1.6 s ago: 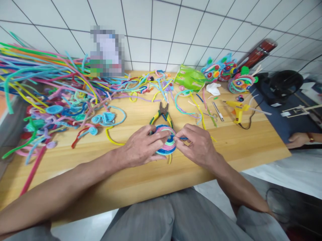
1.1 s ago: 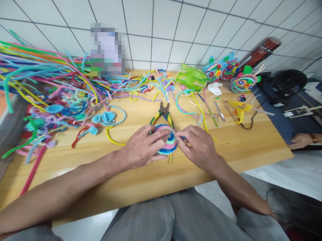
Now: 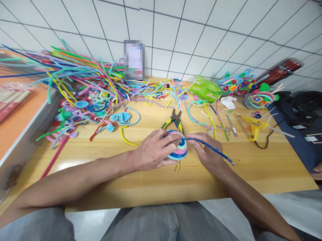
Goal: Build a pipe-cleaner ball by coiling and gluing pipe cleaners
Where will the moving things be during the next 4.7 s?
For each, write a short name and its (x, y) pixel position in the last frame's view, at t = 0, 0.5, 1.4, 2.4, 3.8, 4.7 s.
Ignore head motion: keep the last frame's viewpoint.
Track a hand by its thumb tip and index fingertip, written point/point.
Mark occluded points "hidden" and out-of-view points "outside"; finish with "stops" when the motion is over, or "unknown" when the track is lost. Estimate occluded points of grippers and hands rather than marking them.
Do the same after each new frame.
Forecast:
left hand: (179, 164)/(177, 146) (179, 163)/(174, 148) (177, 162)/(178, 145) (179, 168)/(181, 142) (174, 153)/(182, 136) (173, 137)/(171, 131)
right hand: (189, 140)/(185, 138) (187, 142)/(184, 141) (184, 143)/(181, 143) (177, 158)/(182, 140) stops

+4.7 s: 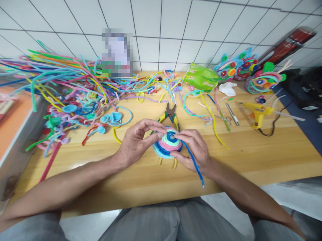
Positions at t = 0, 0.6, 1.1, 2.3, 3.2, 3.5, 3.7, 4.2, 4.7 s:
left hand: (164, 135)/(161, 128) (163, 130)/(161, 126) (168, 135)/(167, 133) (166, 136)/(168, 130) (165, 147)/(171, 132) (164, 145)/(167, 137) (165, 146)/(170, 137) (166, 148)/(171, 137) (167, 149)/(175, 135)

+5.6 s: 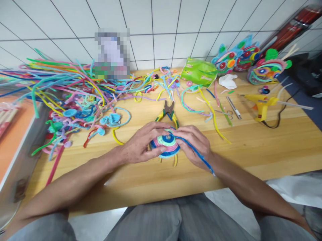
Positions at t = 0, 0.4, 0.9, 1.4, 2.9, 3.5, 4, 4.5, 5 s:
striped coiled pipe-cleaner ball with blue tail: (166, 143) (165, 144) (162, 146) (163, 146) (165, 131) stops
left hand: (165, 151)/(173, 135) (168, 152)/(172, 137) (168, 154)/(168, 140) (162, 160)/(171, 137) (168, 145)/(169, 125) (167, 146)/(168, 127) stops
right hand: (178, 141)/(171, 134) (176, 142)/(170, 139) (173, 146)/(164, 144) (165, 155)/(167, 137) (173, 135)/(168, 126) (172, 131)/(169, 132) (174, 131)/(170, 128) (174, 130)/(168, 129) (173, 131)/(167, 130)

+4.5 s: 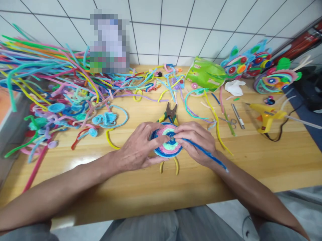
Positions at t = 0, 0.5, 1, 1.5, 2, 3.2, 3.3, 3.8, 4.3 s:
yellow hot glue gun: (267, 114) (267, 114) (267, 114) (272, 116) hidden (212, 131) (210, 129) (206, 127) (206, 127)
left hand: (167, 156)/(171, 137) (167, 156)/(170, 137) (167, 154)/(171, 134) (166, 153)/(169, 135) (169, 160)/(169, 137) (167, 142)/(166, 132) (167, 141)/(167, 132) (168, 143)/(167, 130) (166, 144)/(169, 133)
right hand: (177, 140)/(171, 139) (176, 141)/(170, 141) (177, 136)/(177, 126) (262, 122)/(271, 128) unknown

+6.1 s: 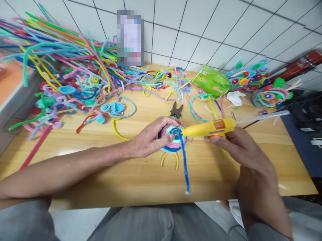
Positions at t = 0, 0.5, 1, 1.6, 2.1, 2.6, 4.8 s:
yellow hot glue gun: (213, 128) (214, 129) (215, 129) (216, 131) (216, 131) (216, 130) (257, 123)

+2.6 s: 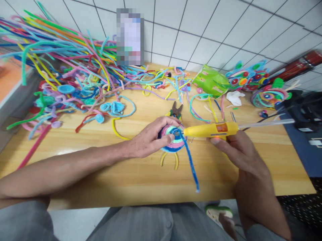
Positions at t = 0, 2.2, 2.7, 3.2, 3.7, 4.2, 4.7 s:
yellow hot glue gun: (216, 130) (256, 123) stops
left hand: (175, 138)/(179, 128) (174, 138)/(174, 126) (174, 139)/(174, 129) (172, 140)/(176, 129) (172, 140)/(178, 133) (172, 141)/(178, 137) (172, 139)/(175, 137)
right hand: (209, 139)/(207, 139) (253, 132)/(266, 139) (184, 142)/(176, 140) (184, 140)/(173, 139) (182, 140)/(172, 136) (184, 138)/(174, 141) (181, 140)/(175, 139)

